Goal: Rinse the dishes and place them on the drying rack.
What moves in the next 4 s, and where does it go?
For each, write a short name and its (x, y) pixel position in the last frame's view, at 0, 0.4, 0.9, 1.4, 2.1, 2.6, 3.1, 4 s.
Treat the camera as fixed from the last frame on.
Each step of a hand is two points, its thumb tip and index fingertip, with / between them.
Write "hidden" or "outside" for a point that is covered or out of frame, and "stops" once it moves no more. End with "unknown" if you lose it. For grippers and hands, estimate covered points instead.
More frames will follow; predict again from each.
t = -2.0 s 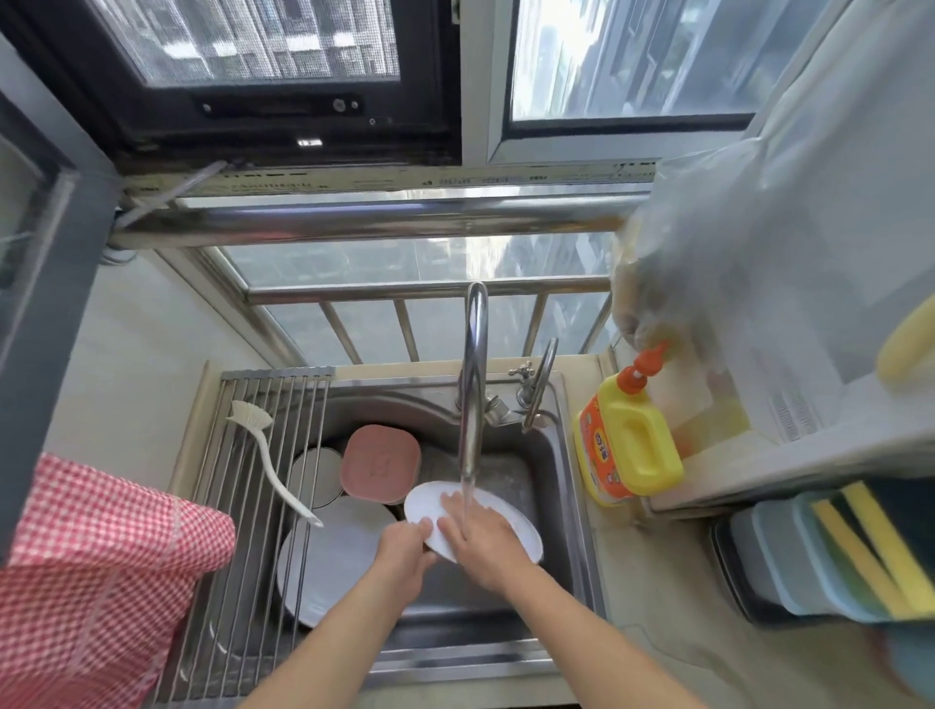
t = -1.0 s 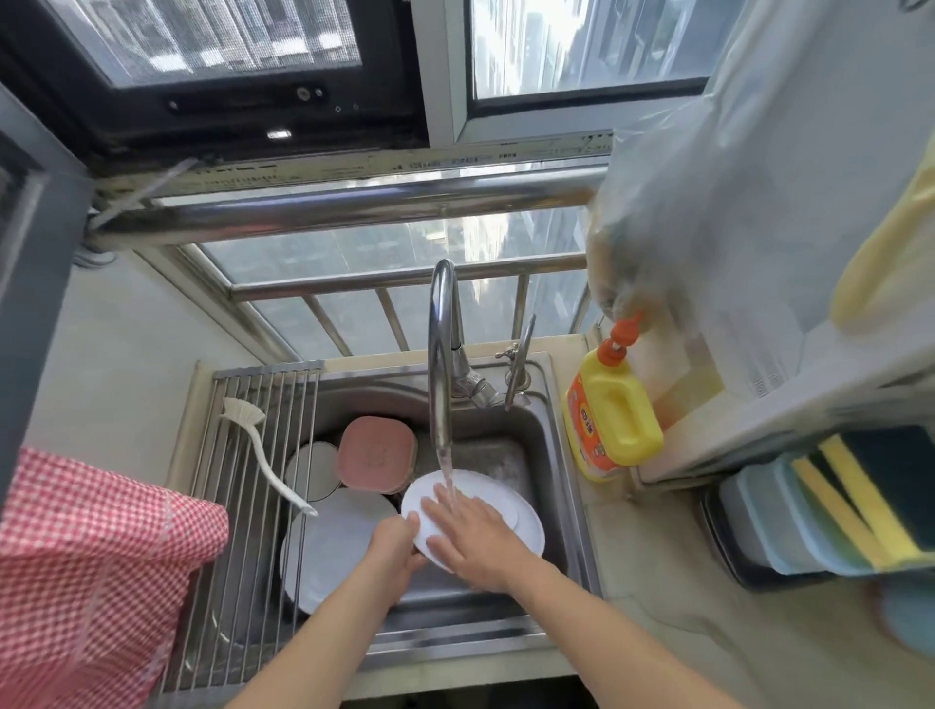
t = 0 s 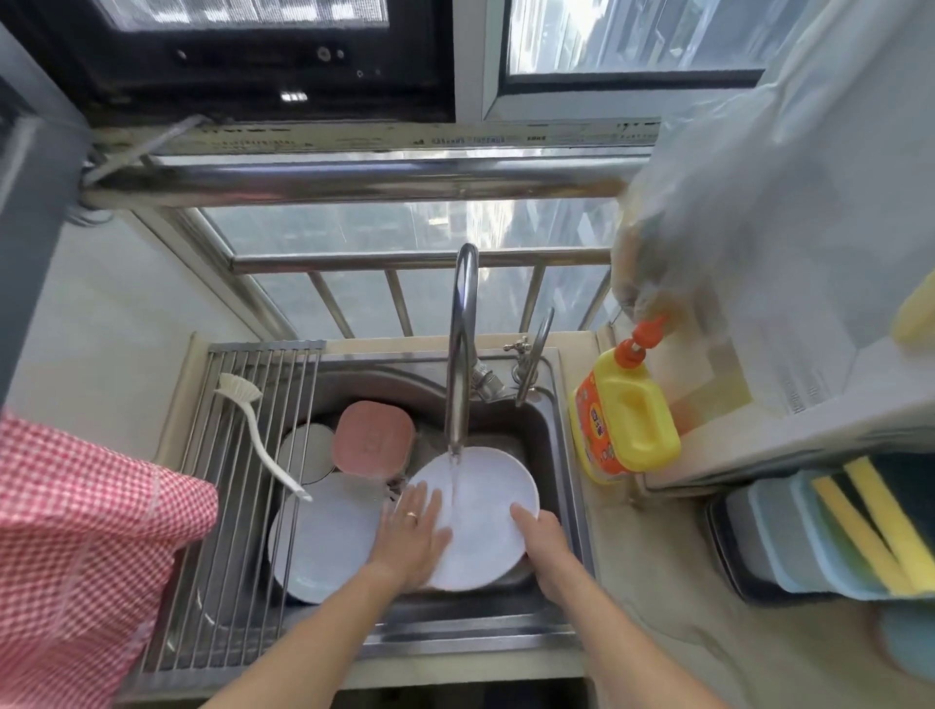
white round plate: (467, 517) (460, 514) (444, 515) (449, 506) (447, 482) (466, 537) (451, 565) (349, 586)
left hand: (452, 521)/(436, 488) (465, 501)/(468, 461) (482, 518)/(495, 481) (484, 530)/(494, 492) (445, 461)/(467, 489) (430, 507)/(445, 504) (383, 558)/(390, 552) (265, 567)/(259, 566)
right hand: (510, 507)/(507, 517) (511, 491)/(498, 506) (494, 494)/(478, 513) (497, 490)/(480, 504) (458, 511)/(459, 476) (442, 491)/(435, 463) (483, 540)/(489, 549) (395, 569)/(404, 572)

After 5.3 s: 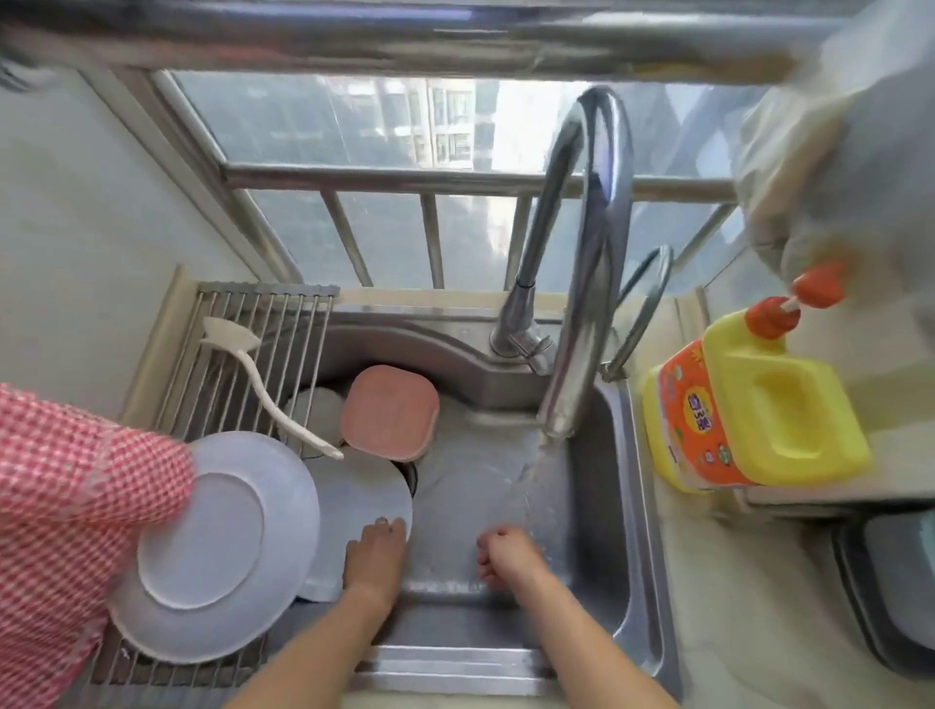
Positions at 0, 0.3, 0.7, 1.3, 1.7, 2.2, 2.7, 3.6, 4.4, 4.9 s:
white round plate: (345, 522) (390, 528) (483, 527) (513, 538) (501, 516) (486, 515) (482, 511) (512, 499) (487, 504) (472, 458)
left hand: (382, 545)/(396, 527) (452, 561)/(459, 532) (449, 525)/(443, 507) (450, 515)/(459, 499) (432, 505)/(434, 492) (416, 498)/(426, 490) (410, 496)/(427, 491) (465, 495)/(475, 466) (428, 514)/(417, 502) (480, 484)/(495, 475)
right hand: (487, 550)/(481, 553) (472, 522)/(464, 535) (534, 505)/(535, 508) (466, 509)/(478, 460) (493, 495)/(512, 444) (500, 495)/(513, 449) (492, 507)/(491, 462) (488, 515)/(462, 486) (557, 470)/(554, 463) (474, 539)/(481, 466)

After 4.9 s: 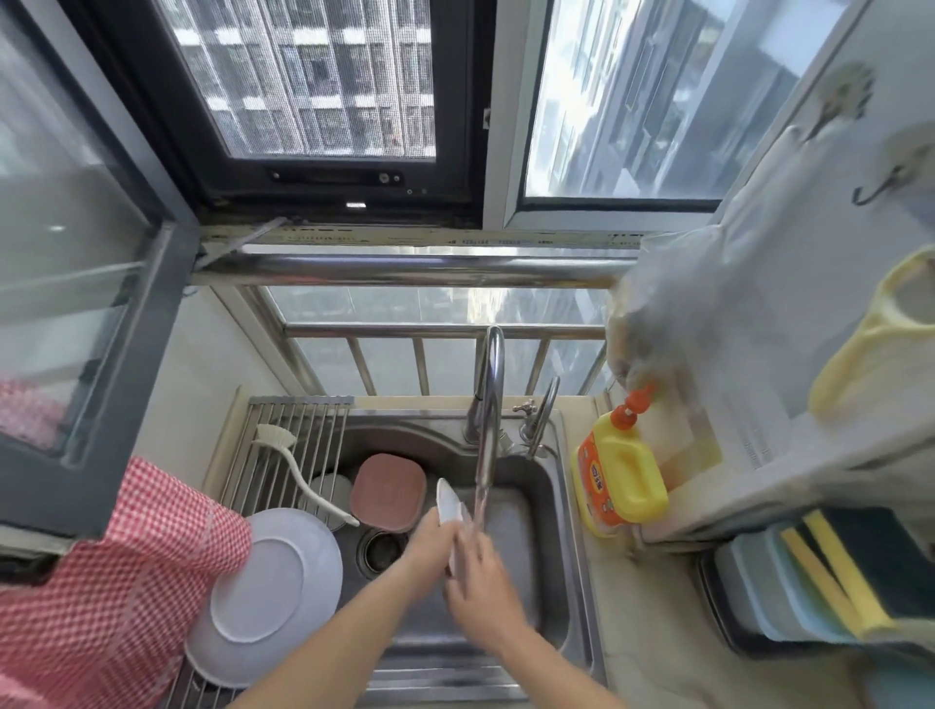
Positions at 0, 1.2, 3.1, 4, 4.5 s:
white round plate: (451, 519) (465, 580) (454, 619) (292, 598) (275, 579)
left hand: (456, 535)/(466, 528) (451, 562)/(463, 562) (395, 621)/(403, 623) (254, 644)/(199, 607) (261, 647)/(267, 586)
right hand: (453, 573)/(457, 523) (493, 504)/(506, 498) (512, 604)/(511, 620) (329, 612)/(348, 594) (326, 613)/(314, 561)

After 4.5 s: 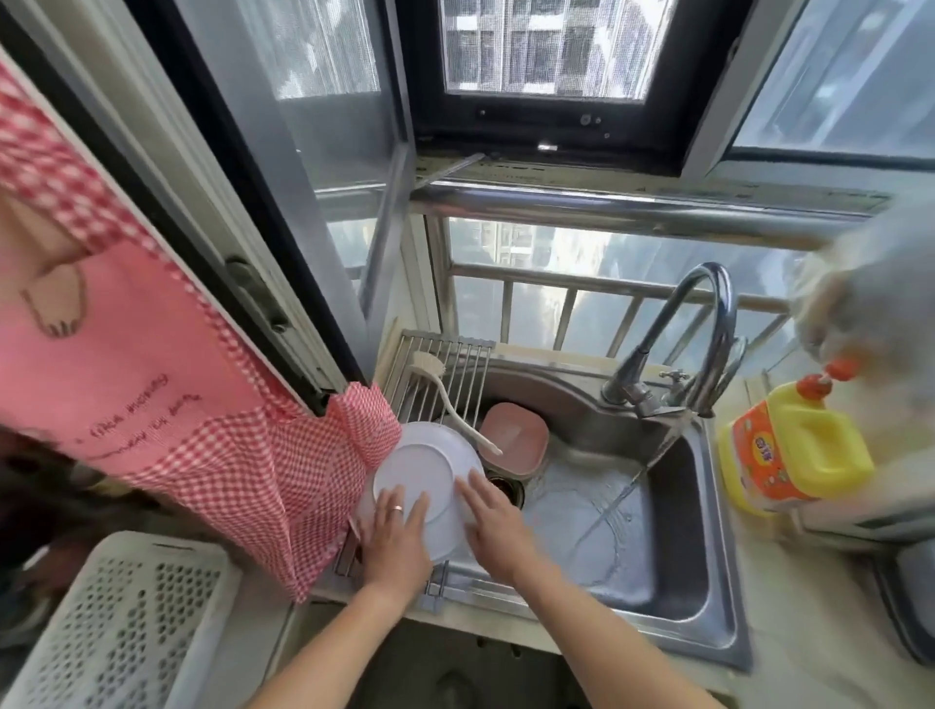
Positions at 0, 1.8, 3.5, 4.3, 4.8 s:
pink square bowl: (511, 437) (591, 501) (577, 507) (593, 507) (603, 504)
left hand: (417, 538)/(423, 488) (552, 501)/(546, 488) (532, 509)/(530, 515) (558, 503)/(569, 495) (590, 504)/(588, 486)
right hand: (472, 524)/(463, 477) (621, 504)/(631, 495) (621, 520)/(624, 519) (634, 501)/(633, 497) (590, 503)/(580, 485)

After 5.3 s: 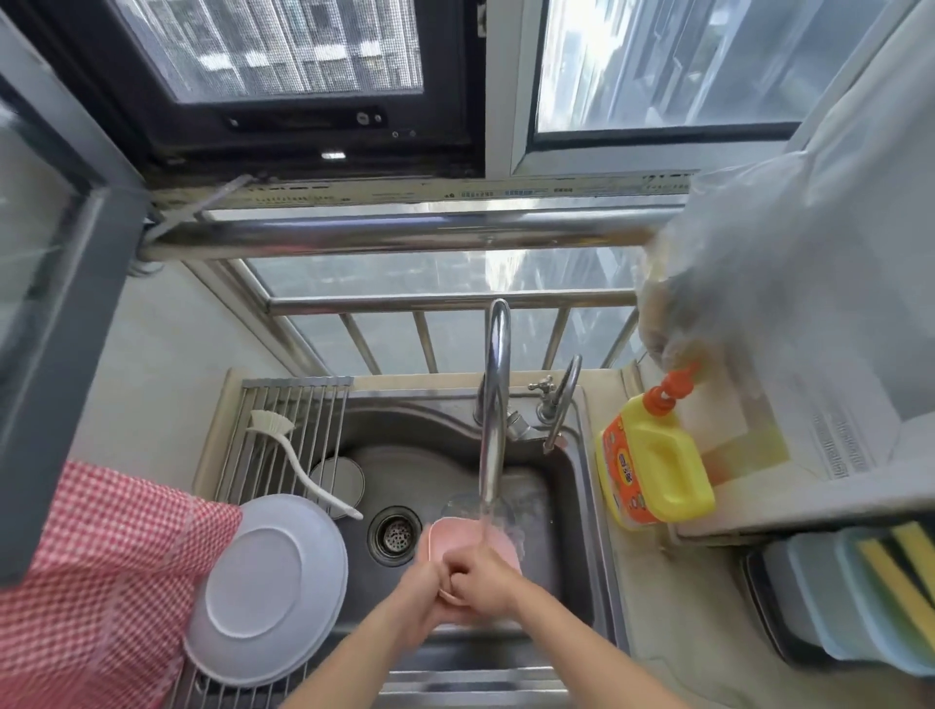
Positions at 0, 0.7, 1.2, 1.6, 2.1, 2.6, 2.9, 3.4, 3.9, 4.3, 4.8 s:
pink square bowl: (470, 556) (467, 561) (483, 544) (481, 575) (480, 572) (481, 567) (484, 578) (476, 565) (475, 557) (463, 550) (455, 554)
left hand: (450, 570)/(456, 542) (441, 535)/(442, 530) (468, 558)/(477, 560) (459, 571)/(470, 576) (455, 561)/(468, 567) (462, 567)/(479, 570) (480, 585)/(486, 559) (485, 568)/(476, 550) (486, 536)/(479, 518) (447, 545)/(447, 539) (435, 531)/(443, 529)
right hand: (457, 585)/(448, 594) (473, 561)/(467, 562) (461, 533)/(471, 499) (472, 513)/(484, 515) (460, 523)/(480, 517) (483, 497)/(493, 517) (479, 519)/(487, 530) (499, 502)/(496, 518) (486, 505)/(497, 493) (473, 544)/(470, 515) (443, 554)/(448, 508)

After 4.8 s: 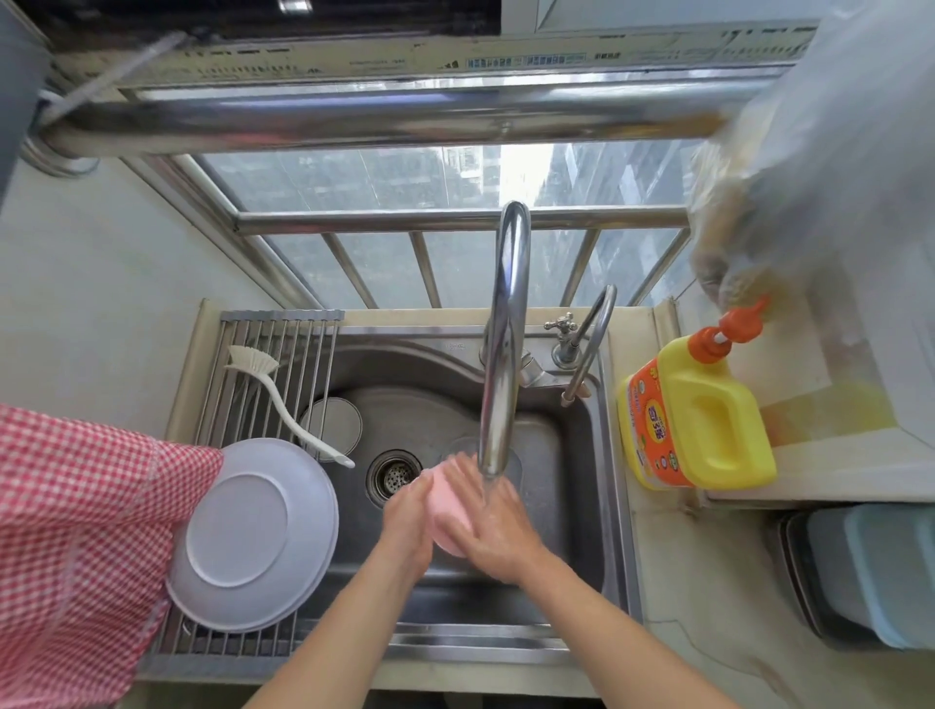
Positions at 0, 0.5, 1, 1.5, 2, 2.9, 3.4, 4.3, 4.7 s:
pink square bowl: (456, 507) (484, 496) (487, 500) (501, 493) (498, 504) (468, 504) (483, 554) (451, 582) (393, 558)
left hand: (434, 482)/(443, 480) (442, 466)/(455, 484) (456, 526)/(459, 496) (467, 499)/(476, 467) (461, 515)/(475, 477) (443, 518)/(451, 509) (449, 570)/(453, 617) (393, 584)/(406, 596) (332, 554)/(357, 534)
right hand: (442, 509)/(448, 459) (488, 468)/(494, 460) (533, 489)/(534, 481) (463, 494)/(468, 500) (463, 518)/(455, 503) (505, 482)/(505, 484) (527, 511)/(515, 534) (503, 572)/(490, 574) (440, 558)/(418, 536)

